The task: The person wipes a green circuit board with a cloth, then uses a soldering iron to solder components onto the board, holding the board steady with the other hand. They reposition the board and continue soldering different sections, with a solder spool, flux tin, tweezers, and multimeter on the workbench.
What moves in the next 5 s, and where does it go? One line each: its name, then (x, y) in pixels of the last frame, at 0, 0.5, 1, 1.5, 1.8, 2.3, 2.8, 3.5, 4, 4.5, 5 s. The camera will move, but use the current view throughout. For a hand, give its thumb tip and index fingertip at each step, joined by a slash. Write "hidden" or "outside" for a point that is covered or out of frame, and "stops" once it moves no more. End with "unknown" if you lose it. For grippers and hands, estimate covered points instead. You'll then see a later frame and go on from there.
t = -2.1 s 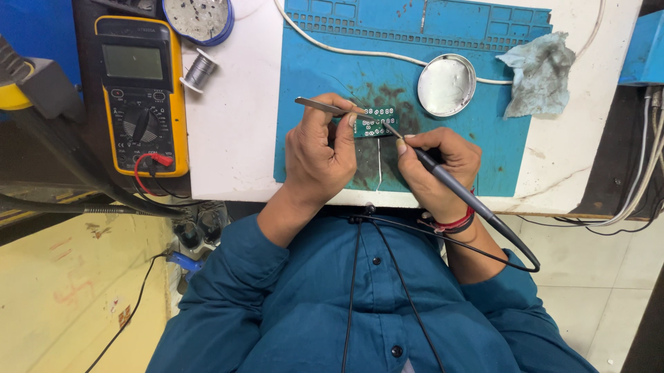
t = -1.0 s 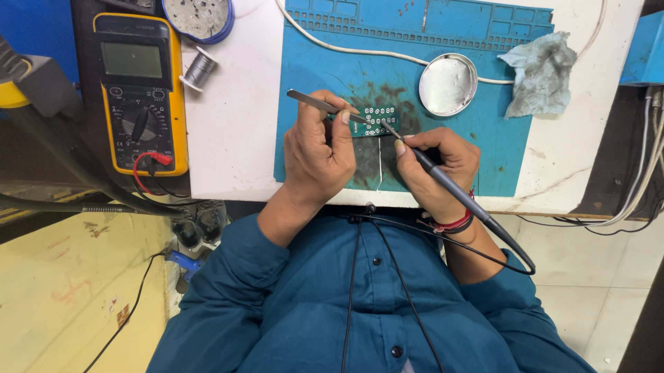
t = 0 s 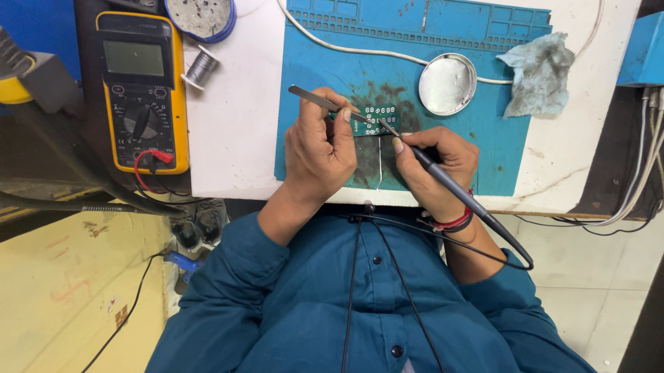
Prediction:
soldering iron: (445, 179) (447, 178) (446, 176) (445, 172) (451, 158) (460, 166) stops
metal tweezers: (329, 105) (332, 105) (349, 71) (342, 76) stops
left hand: (346, 108)/(339, 100) (349, 108)/(343, 98) (356, 69)/(342, 34) outside (370, 151)/(360, 105) (371, 148)/(361, 96) (371, 145)/(363, 95) (371, 145)/(365, 99) stops
right hand: (400, 142)/(408, 139) (403, 138)/(411, 135) (403, 136)/(411, 131) (406, 133)/(418, 127) (411, 130)/(421, 119) (416, 135)/(419, 132) (418, 135)/(421, 134) (419, 139)/(421, 142) stops

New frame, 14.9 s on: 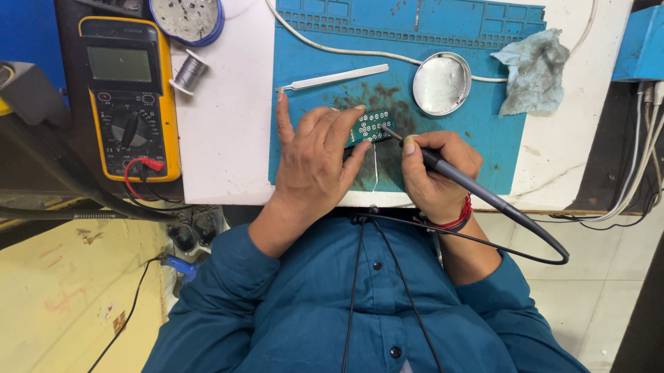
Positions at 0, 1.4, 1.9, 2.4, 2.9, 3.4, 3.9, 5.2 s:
green circuit board: (359, 128) (361, 119) (362, 119) (362, 120) (357, 114) (353, 117) (360, 114) (361, 114)
soldering iron: (451, 172) (446, 169) (446, 170) (448, 172) (403, 168) (425, 173) (433, 177) (429, 180)
left hand: (367, 145)/(358, 106) (364, 141)/(357, 112) (365, 139)/(357, 113) (363, 139)/(359, 112) (351, 138)/(350, 125) (364, 155)/(341, 116) (361, 160)/(350, 123) (367, 161)/(355, 140)
right hand: (409, 139)/(416, 142) (401, 140)/(412, 136) (400, 142)/(409, 139) (403, 142)/(412, 136) (377, 140)/(390, 116) (394, 138)/(403, 123) (393, 149)/(401, 146) (389, 149)/(397, 149)

